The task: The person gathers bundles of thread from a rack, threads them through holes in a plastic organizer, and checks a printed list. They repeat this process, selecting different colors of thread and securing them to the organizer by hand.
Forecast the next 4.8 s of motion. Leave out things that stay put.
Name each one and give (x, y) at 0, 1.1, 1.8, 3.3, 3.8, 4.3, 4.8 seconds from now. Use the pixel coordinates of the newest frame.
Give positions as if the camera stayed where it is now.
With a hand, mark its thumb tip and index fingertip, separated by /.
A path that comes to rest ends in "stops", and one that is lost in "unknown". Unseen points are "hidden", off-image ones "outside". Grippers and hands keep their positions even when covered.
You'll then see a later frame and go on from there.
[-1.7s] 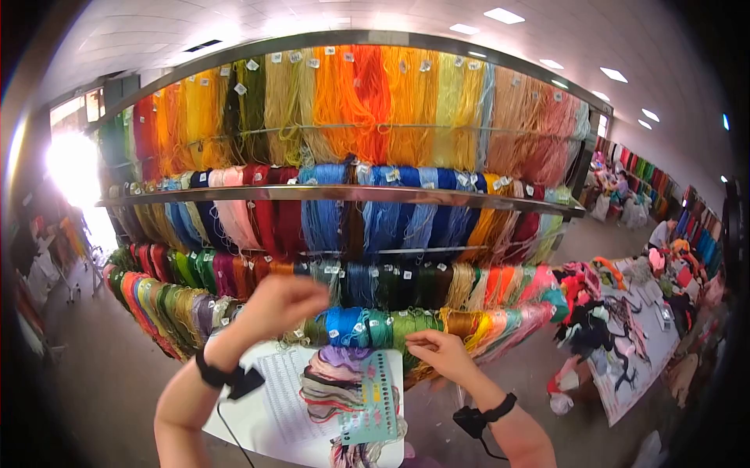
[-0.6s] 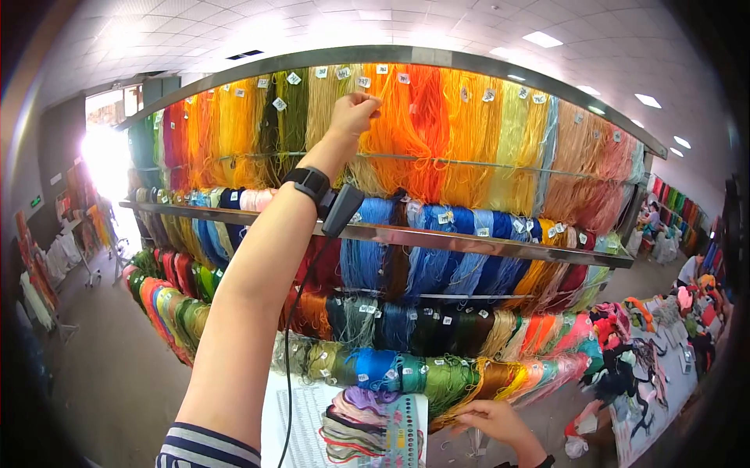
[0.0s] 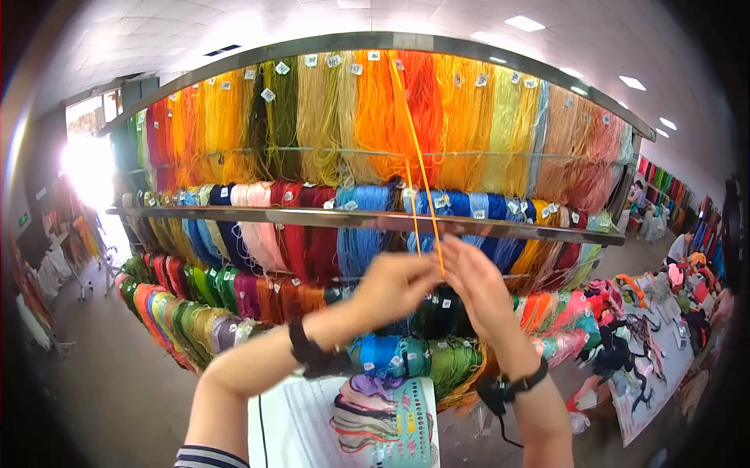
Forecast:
orange thread bundle: (431, 216) (431, 444) (409, 454) (306, 403) (318, 387) stops
left hand: (437, 276)/(434, 275) (367, 451)/(369, 453) (379, 449)/(383, 444) (247, 324)/(237, 327) (389, 78)/(383, 66) (370, 86)/(368, 88) (390, 94)/(378, 93)
right hand: (463, 251)/(449, 242) (385, 446)/(384, 446) (390, 452)/(392, 449) (391, 443)/(390, 446) (454, 427)/(452, 426) (465, 400)/(461, 398) (433, 407)/(430, 404)

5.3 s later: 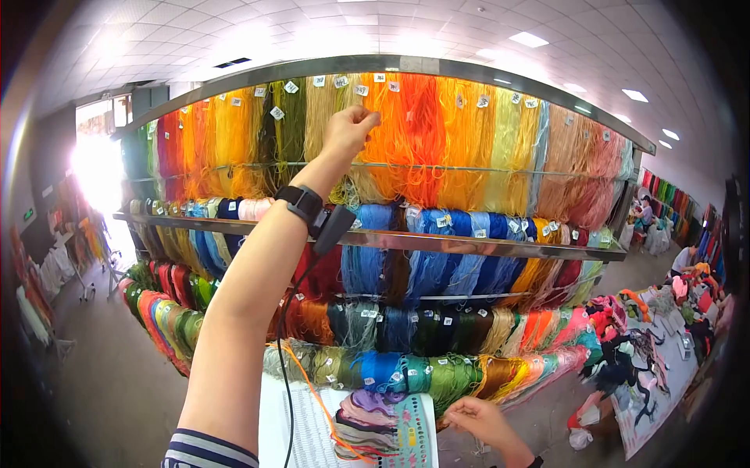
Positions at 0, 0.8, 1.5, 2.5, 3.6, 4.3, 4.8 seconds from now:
teal plastic thread organizer: (414, 433) (414, 433) (404, 442) (402, 445) (406, 441) (403, 446) (413, 430)
orange thread bundle: (375, 122) (437, 380) (409, 463) (411, 462) (403, 467) (285, 360) (317, 391)
left hand: (379, 111)/(376, 120) (367, 366)/(364, 365) (377, 467)/(382, 462) (389, 457)/(391, 460) outside (259, 262)/(266, 255) (391, 105)/(383, 103)
right hand: (451, 415)/(447, 413) (500, 369)/(498, 369) (402, 465)/(401, 463) (394, 466)/(400, 460) outside/(406, 452) (399, 461)/(407, 447) (465, 445)/(466, 442)

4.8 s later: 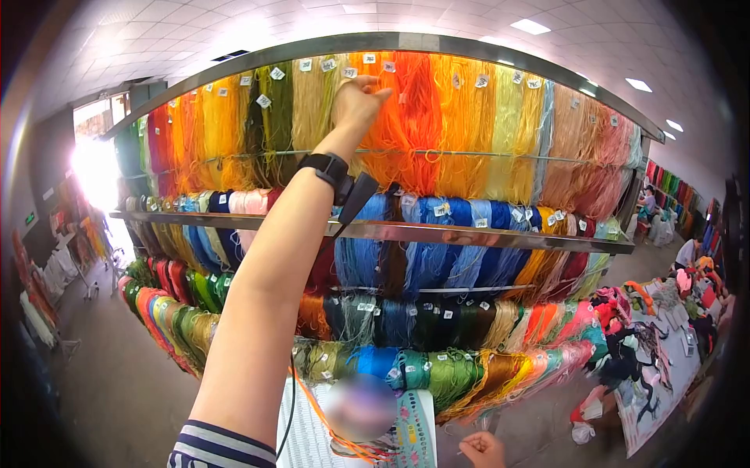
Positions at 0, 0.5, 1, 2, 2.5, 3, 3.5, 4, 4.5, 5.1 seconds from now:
orange thread bundle: hidden hidden hidden hidden (372, 144) (391, 125) (391, 128) (430, 161) (513, 316) (590, 406)
left hand: (383, 87)/(374, 85) (371, 88)/(372, 94) (353, 108)/(360, 116) (370, 122)/(357, 120) (372, 144)/(370, 156) (400, 157)/(399, 173) (380, 153)/(389, 162) (307, 182)/(322, 175) (232, 283)/(255, 279) (149, 391)/(163, 383)
right hand: (463, 445)/(465, 442) (460, 428)/(462, 426) (445, 419)/(449, 415) (418, 317)/(421, 313) (421, 279)/(424, 278) (389, 91)/(384, 98) (390, 92)/(390, 96) (443, 162)/(439, 167) (540, 322)/(535, 317) (624, 401)/(622, 396)

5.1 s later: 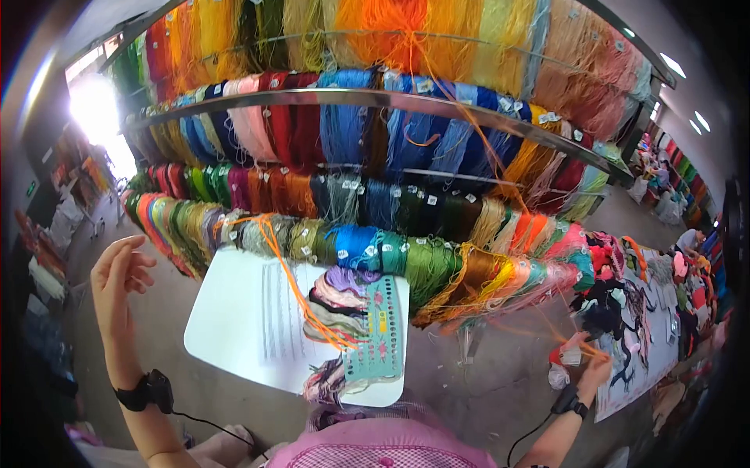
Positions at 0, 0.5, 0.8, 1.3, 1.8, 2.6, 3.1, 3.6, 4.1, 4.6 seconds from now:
orange thread bundle: (568, 339) (536, 320) (404, 338) (386, 352) (386, 350) (365, 347) (313, 326) (259, 308) (266, 313) (266, 313)
left hand: (125, 246)/(139, 239) (280, 344)/(292, 341) (351, 357)/(358, 351) (364, 351)/(371, 350) (372, 347)/(376, 348) (345, 338)/(352, 338) (287, 307)/(294, 317) (205, 281)/(201, 274) (263, 326)/(260, 301) (227, 314)/(227, 290)
right hand: (603, 346)/(602, 340) (533, 320)/(532, 318) (400, 345)/(397, 345) (377, 350)/(378, 345) (376, 356)/(381, 345) (372, 355)/(376, 346) (373, 342)/(377, 348) (375, 352)/(380, 350) (295, 320)/(292, 303) (288, 292)/(288, 279)

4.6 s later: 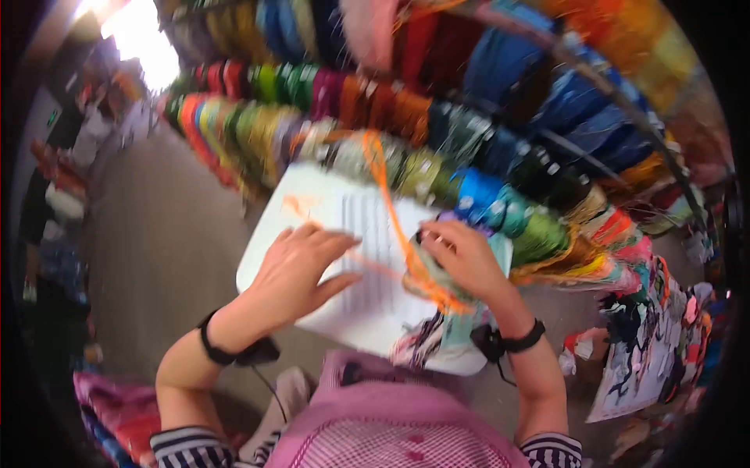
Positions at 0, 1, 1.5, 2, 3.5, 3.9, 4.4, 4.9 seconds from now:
yellow-orange thread bundle: hidden hidden hidden outside outside (601, 186) (590, 307) (508, 296)
yellow-orange thread bundle: hidden hidden hidden hidden outside hidden (392, 93) (310, 248)
right hand: (429, 249)/(426, 230) (624, 113)/(615, 110) (613, 50)/(603, 50) outside outside/(630, 1) (629, 273)/(628, 280) (606, 310)/(604, 314) (470, 312)/(468, 309)

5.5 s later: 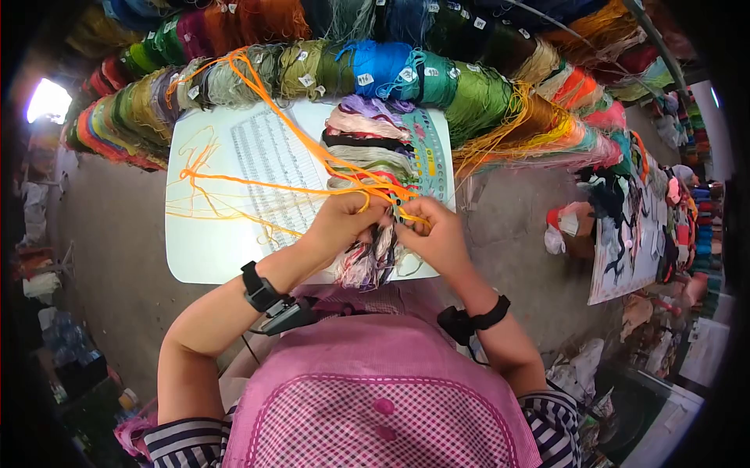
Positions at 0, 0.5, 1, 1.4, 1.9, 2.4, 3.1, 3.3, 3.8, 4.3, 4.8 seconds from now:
teal plastic thread organizer: (424, 178) (421, 184) (419, 183) (416, 183) (400, 193) (400, 193) (421, 178) stops
yellow-orange thread bundle: (416, 218) (410, 217) (386, 219) (262, 193) (281, 195) stops
yellow-orange thread bundle: (275, 225) (276, 226) (268, 224) (199, 220) (191, 197) (363, 150) (396, 213) (394, 214) (401, 215) (411, 219) (403, 213)
left hand: (386, 207)/(390, 218) (383, 212)/(387, 216) (389, 232)/(398, 219) (148, 180)/(158, 184) (290, 261)/(235, 138) (251, 187)/(268, 179) (388, 225)/(392, 218) (388, 222)/(392, 214) (388, 218)/(394, 216) (381, 214)/(386, 217) (382, 208)/(389, 204)
right hand: (399, 229)/(408, 211) (391, 225)/(399, 210) (382, 228)/(404, 189) (380, 233)/(398, 196) (225, 195)/(222, 174) (546, 172)/(541, 170) (412, 215)/(409, 210) (407, 216)/(406, 209) (410, 224)/(414, 216) (407, 233)/(415, 213) (408, 234)/(415, 216)

